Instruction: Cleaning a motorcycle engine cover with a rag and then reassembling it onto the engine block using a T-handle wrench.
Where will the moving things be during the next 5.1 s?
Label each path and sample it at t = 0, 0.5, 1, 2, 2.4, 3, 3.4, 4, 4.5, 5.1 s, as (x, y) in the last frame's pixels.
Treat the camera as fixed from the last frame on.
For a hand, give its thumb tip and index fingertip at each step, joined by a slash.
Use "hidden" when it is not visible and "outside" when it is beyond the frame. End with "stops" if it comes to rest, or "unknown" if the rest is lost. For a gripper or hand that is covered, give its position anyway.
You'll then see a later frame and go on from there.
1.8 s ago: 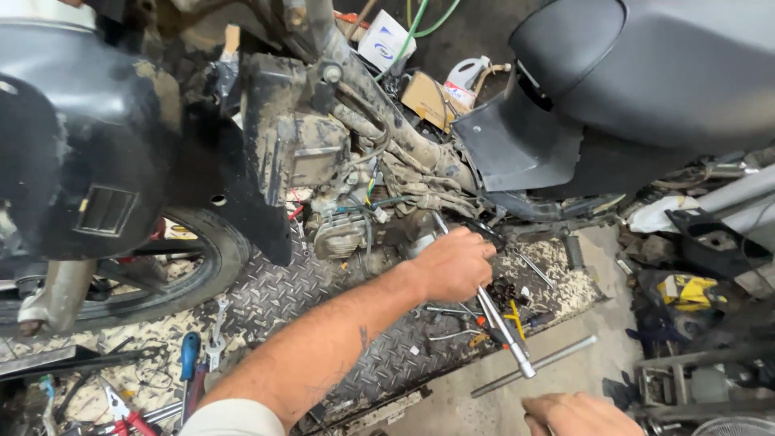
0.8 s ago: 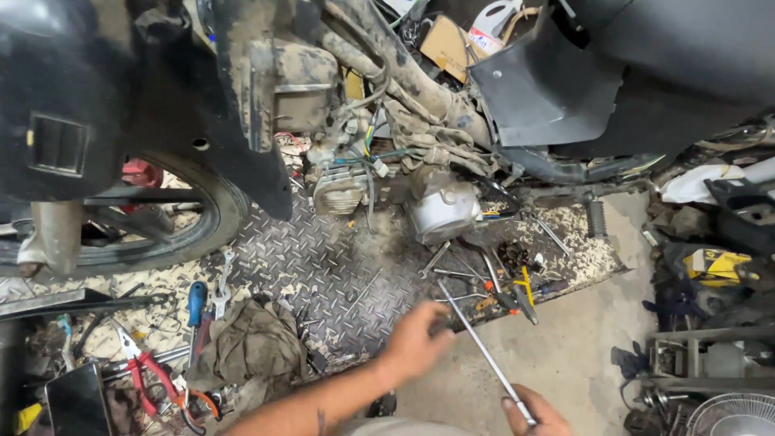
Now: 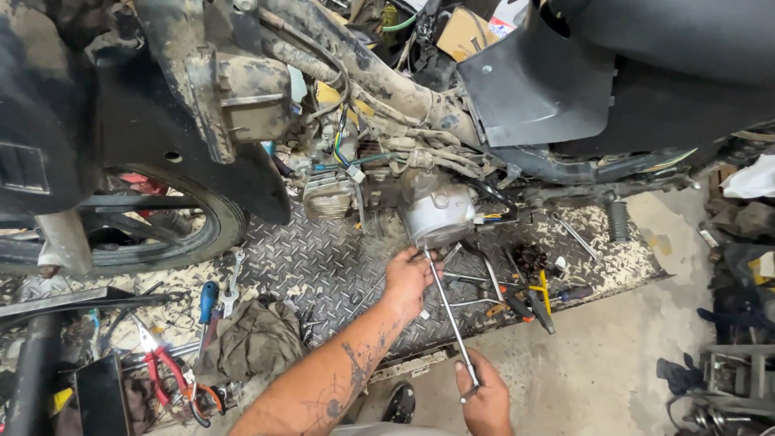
silver T-handle wrench: (452, 321) (442, 317) (436, 321) (434, 317) (435, 320) (440, 320) (433, 316) (439, 315) stops
left hand: (428, 261)/(429, 248) (424, 258)/(422, 247) (447, 334)/(447, 337) (443, 322)/(441, 324) (441, 313)/(442, 318) (443, 308)/(441, 313) (440, 308)/(442, 312) (444, 304)/(442, 309) (443, 300)/(443, 306) (445, 297)/(445, 303)
right hand: (460, 366)/(464, 351) (448, 365)/(451, 354) (473, 369)/(425, 379) outside/(412, 399) (435, 421)/(448, 407) (421, 423)/(421, 386) (435, 397)/(454, 381) (466, 375)/(429, 394) (474, 371)/(441, 378) (471, 378)/(439, 388)

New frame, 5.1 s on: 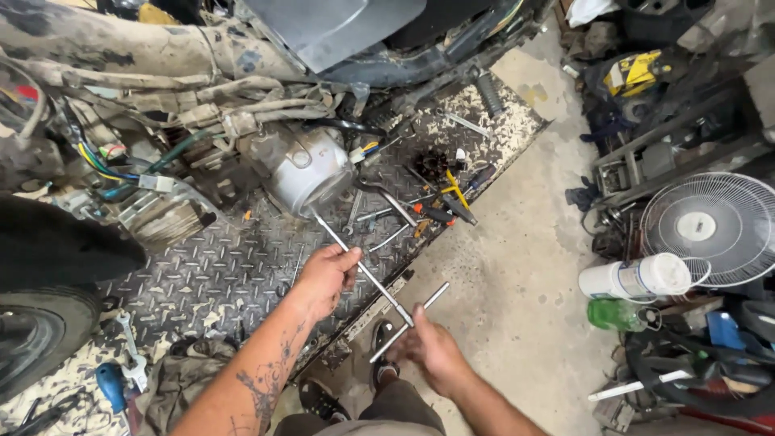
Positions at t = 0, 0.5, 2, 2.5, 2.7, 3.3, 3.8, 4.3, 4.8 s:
silver T-handle wrench: (364, 270) (358, 260) (360, 279) (369, 275) (365, 274) (373, 279) (332, 305) (301, 298) (301, 303)
dirty grey-olive rag: (188, 380) (188, 380) (188, 380) (188, 380) (188, 380) (188, 380) (198, 403) outside outside
left hand: (361, 252)/(363, 257) (346, 238)/(344, 227) (319, 231)/(311, 218) (332, 224)/(321, 214) (327, 227)/(318, 218) (321, 245)/(300, 229) outside/(179, 412) outside outside
right hand: (419, 313)/(395, 336) (391, 300)/(380, 291) (412, 316)/(389, 341) (403, 343)/(419, 301) (387, 317)/(389, 286) (417, 303)/(397, 296) (385, 321)/(366, 303) (371, 306)/(328, 290) (318, 413)/(281, 393)

